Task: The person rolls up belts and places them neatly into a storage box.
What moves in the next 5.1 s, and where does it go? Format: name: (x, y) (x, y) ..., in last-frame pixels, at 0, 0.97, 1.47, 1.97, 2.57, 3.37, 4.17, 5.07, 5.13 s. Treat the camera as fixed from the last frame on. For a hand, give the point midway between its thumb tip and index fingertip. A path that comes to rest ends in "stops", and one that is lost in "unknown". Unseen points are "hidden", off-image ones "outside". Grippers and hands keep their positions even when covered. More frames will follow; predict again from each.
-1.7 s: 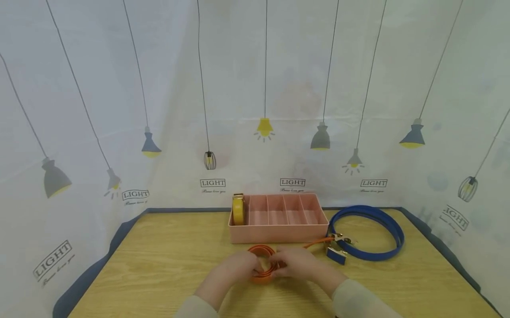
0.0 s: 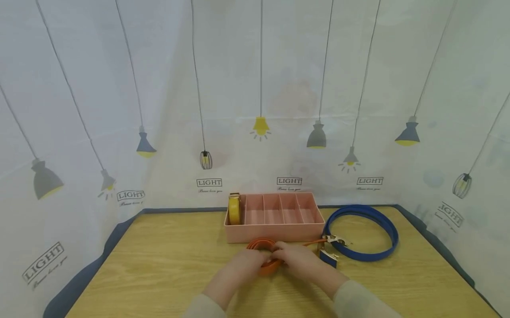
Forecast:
orange belt with gold buckle: (265, 255) (262, 256) (257, 260) (255, 260) (256, 261) stops
right hand: (275, 256) (294, 255) (286, 263) (267, 261) (270, 260) (270, 260) (271, 262) (267, 264) (267, 264)

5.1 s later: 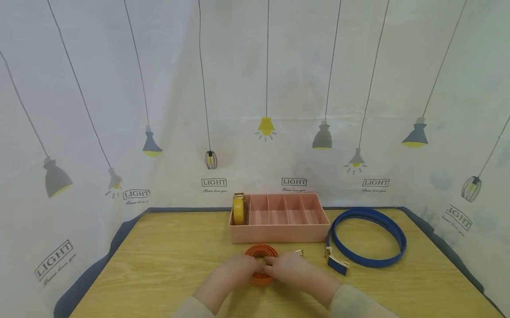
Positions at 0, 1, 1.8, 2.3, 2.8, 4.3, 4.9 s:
orange belt with gold buckle: (261, 264) (267, 260) (268, 257) (271, 249) (269, 231) (279, 210) (279, 209)
left hand: (260, 270) (266, 264) (269, 265) (268, 249) (269, 225) (276, 206) (277, 205)
right hand: (271, 265) (278, 259) (275, 259) (281, 237) (275, 221) (282, 203) (282, 202)

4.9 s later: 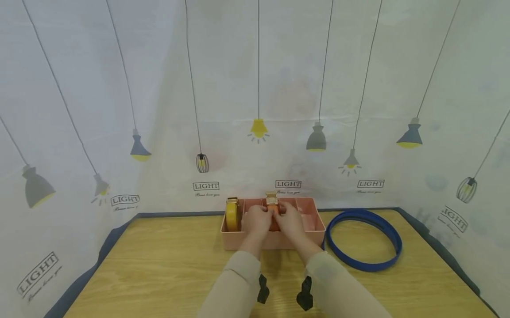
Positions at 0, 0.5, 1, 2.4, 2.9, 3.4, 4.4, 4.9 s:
right hand: (276, 205) (275, 200) (273, 206) (276, 207) (283, 211) (298, 227) (333, 260) (330, 262)

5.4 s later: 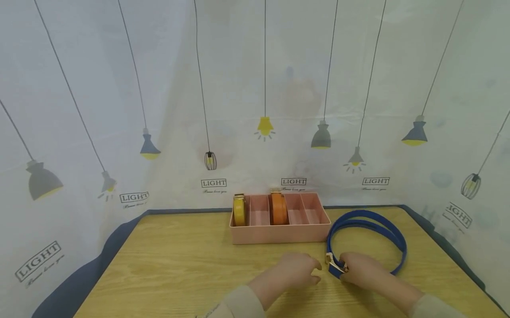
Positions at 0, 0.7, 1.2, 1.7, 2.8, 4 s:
blue belt with gold buckle: (367, 243) (358, 250) (348, 251) (358, 255) (340, 260) (339, 255)
left hand: (317, 269) (317, 285) (304, 271) (289, 262) (273, 257) (265, 258)
right hand: (338, 268) (328, 287) (329, 294) unknown

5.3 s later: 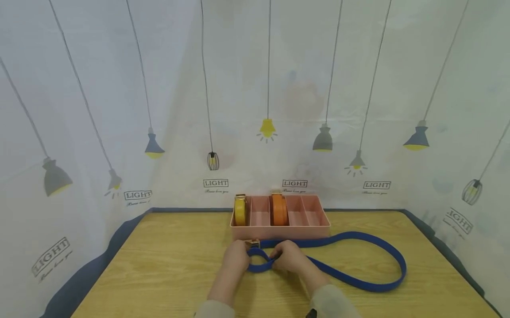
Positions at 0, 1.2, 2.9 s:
left hand: (250, 251) (258, 253) (264, 256)

